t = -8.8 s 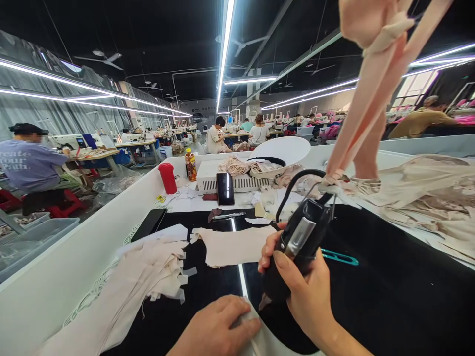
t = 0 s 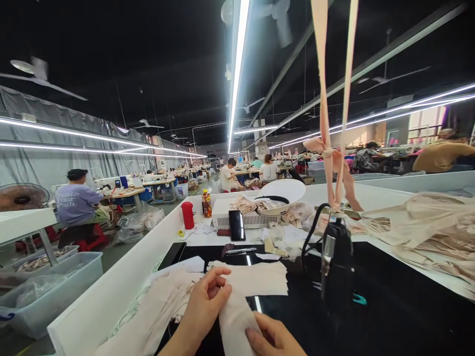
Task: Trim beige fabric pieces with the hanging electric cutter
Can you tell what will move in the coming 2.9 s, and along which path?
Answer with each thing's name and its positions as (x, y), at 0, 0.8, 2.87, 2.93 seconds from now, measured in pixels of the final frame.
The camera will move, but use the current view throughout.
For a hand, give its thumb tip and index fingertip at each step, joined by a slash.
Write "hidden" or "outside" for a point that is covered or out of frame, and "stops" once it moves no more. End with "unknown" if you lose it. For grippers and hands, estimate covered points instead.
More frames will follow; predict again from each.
beige fabric piece: (236, 318) (248, 279) stops
left hand: (232, 287)/(230, 276) (219, 259)/(217, 257) (154, 295)/(159, 298) (153, 292)/(159, 296)

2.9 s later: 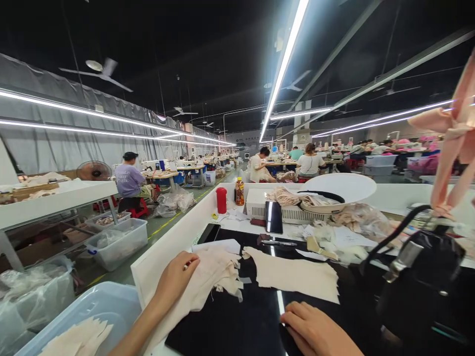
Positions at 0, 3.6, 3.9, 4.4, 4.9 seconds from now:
black electric cutter: (422, 282) (422, 282) (422, 282) (417, 275) (397, 292)
beige fabric piece: (191, 283) (280, 333) hidden hidden hidden
right hand: (289, 324)/(281, 336) (305, 334)/(306, 328) (428, 341)/(429, 328) (378, 268)/(389, 257) (354, 289)/(367, 286)

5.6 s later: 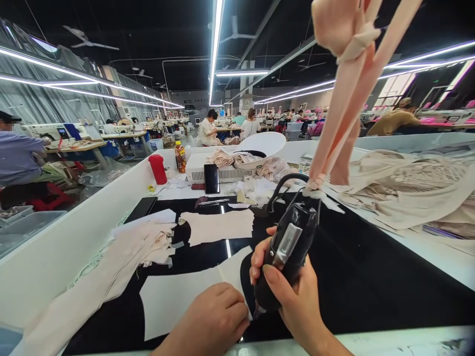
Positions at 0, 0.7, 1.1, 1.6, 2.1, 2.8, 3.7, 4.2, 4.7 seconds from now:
black electric cutter: (288, 251) (287, 254) (289, 254) (290, 253) (292, 252) (292, 247) (285, 253) (286, 244) (296, 224)
left hand: (253, 313)/(245, 323) (246, 309)/(247, 319) (240, 305)/(243, 304) (247, 311)/(250, 320) (244, 313)/(252, 319) (242, 313)/(251, 316) (242, 314)/(252, 317) (240, 327)/(246, 323) unknown
right hand: (263, 259)/(269, 236) (261, 262)/(267, 240) (261, 259)/(269, 237) (262, 262)/(270, 239) (263, 261)/(271, 238) (263, 253)/(273, 233) (258, 258)/(267, 238) (256, 250)/(266, 236) (272, 223)/(281, 220)

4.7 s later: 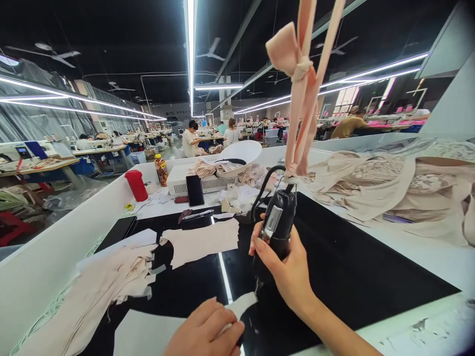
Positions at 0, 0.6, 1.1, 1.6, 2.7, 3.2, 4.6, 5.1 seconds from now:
black electric cutter: (275, 232) (274, 229) (272, 231) (276, 236) (276, 234) (271, 234) (269, 241) (277, 239)
right hand: (252, 235)/(261, 229) (250, 236)/(260, 234) (248, 237)/(256, 234) (252, 242)/(259, 236) (253, 240)/(262, 228) (247, 239)/(256, 227) (246, 248)/(253, 234) (255, 242)/(262, 230)

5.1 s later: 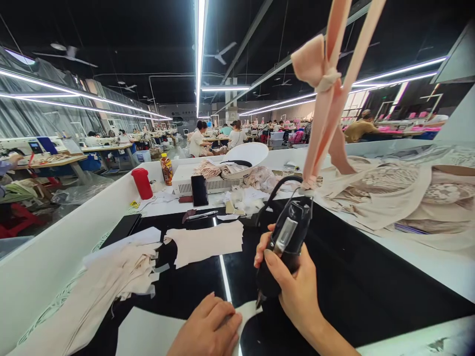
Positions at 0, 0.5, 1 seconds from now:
black electric cutter: (285, 243) (283, 246) (300, 263)
beige fabric piece: (172, 333) (172, 332) (184, 322)
left hand: (235, 323)/(241, 319) (226, 324)/(234, 308) (228, 334)/(234, 308)
right hand: (262, 246)/(270, 234) (259, 249)/(266, 236) (271, 264)/(279, 255)

